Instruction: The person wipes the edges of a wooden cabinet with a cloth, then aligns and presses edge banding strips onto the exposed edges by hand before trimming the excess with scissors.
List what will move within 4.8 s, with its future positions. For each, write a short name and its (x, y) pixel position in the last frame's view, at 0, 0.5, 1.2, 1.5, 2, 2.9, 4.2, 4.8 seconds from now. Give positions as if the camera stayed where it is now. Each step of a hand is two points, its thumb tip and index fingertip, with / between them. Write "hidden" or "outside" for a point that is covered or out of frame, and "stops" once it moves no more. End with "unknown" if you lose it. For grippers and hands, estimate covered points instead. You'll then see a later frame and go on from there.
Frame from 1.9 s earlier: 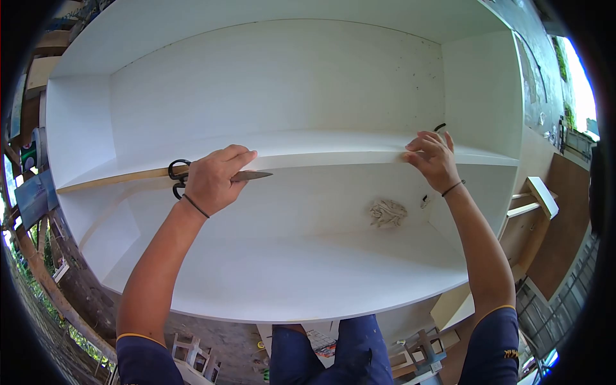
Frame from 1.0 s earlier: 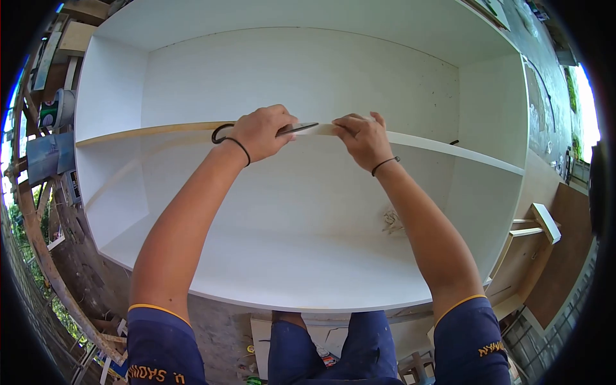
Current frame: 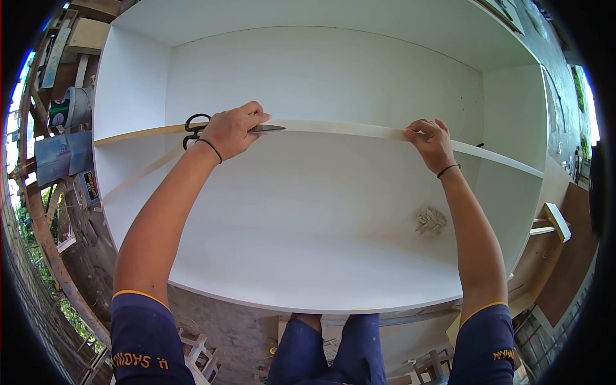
black-handled scissors: (234, 130) (235, 132) (161, 131) (149, 137) (154, 138) (107, 149) (110, 153) (85, 143)
white edge banding strip: (322, 127) (325, 126) (261, 123) (254, 124) (255, 125) (195, 121) (192, 125) (181, 125)
left hand: (263, 133)/(267, 120) (261, 132)/(267, 120) (179, 138)/(176, 131) (168, 138)/(171, 127) (170, 139)/(175, 127) (119, 141)/(122, 133) (117, 146)/(119, 138) (91, 150)/(88, 150)
right hand: (408, 132)/(412, 134) (391, 129)/(398, 133) (293, 120)/(304, 125) (294, 120)/(306, 125) (293, 120)/(306, 125) (202, 118)/(218, 121) (207, 116)/(225, 121) (209, 112)/(233, 122)

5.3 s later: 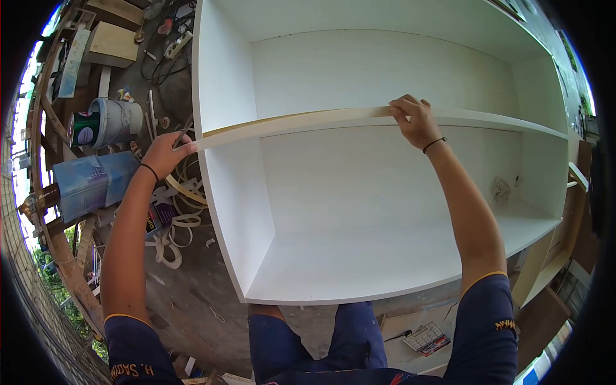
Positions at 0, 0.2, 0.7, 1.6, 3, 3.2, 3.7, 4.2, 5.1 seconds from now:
black-handled scissors: (179, 140) (178, 138) (186, 136) (190, 135) (180, 127) (198, 220) (216, 236) (203, 196) (199, 169)
white edge banding strip: (332, 117) (330, 121) (345, 145) (330, 151) (365, 119) (361, 118) (361, 118) (362, 118) (356, 119)
left hand: (195, 147)/(185, 148) (191, 147)/(183, 148) (191, 141)/(186, 141) (196, 138)/(194, 138) (188, 133)/(183, 131) (181, 168)/(196, 177) (197, 172)/(199, 166) (196, 137)/(197, 139) (195, 134)/(196, 141)
right hand: (398, 109)/(396, 109) (386, 108)/(384, 105) (316, 117)/(317, 110) (266, 122)/(270, 119) (340, 136)/(355, 120) (220, 234)/(225, 215) (204, 250)/(215, 230) (191, 203)/(203, 202) (189, 173)/(195, 177)

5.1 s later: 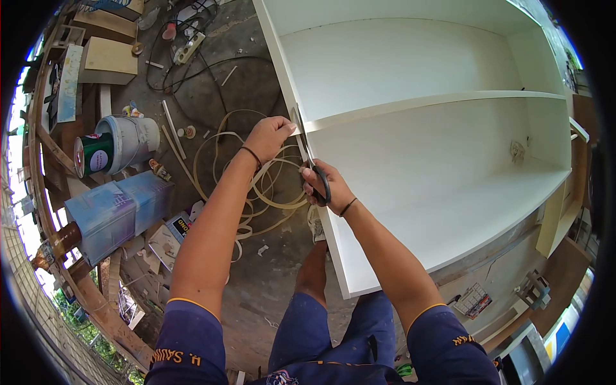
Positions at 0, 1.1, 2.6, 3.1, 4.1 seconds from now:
black-handled scissors: (311, 164) (375, 323) (99, 310) hidden hidden
white edge banding strip: (409, 103) (151, 362) hidden hidden hidden
left hand: (293, 126)/(291, 134) outside (102, 310)/(107, 309) (80, 286)/(82, 279) (267, 333)/(263, 331)
right hand: (303, 169)/(302, 173) (363, 336)/(365, 327) (232, 383)/(235, 374) (318, 379)/(332, 369) (391, 384)/(391, 380)

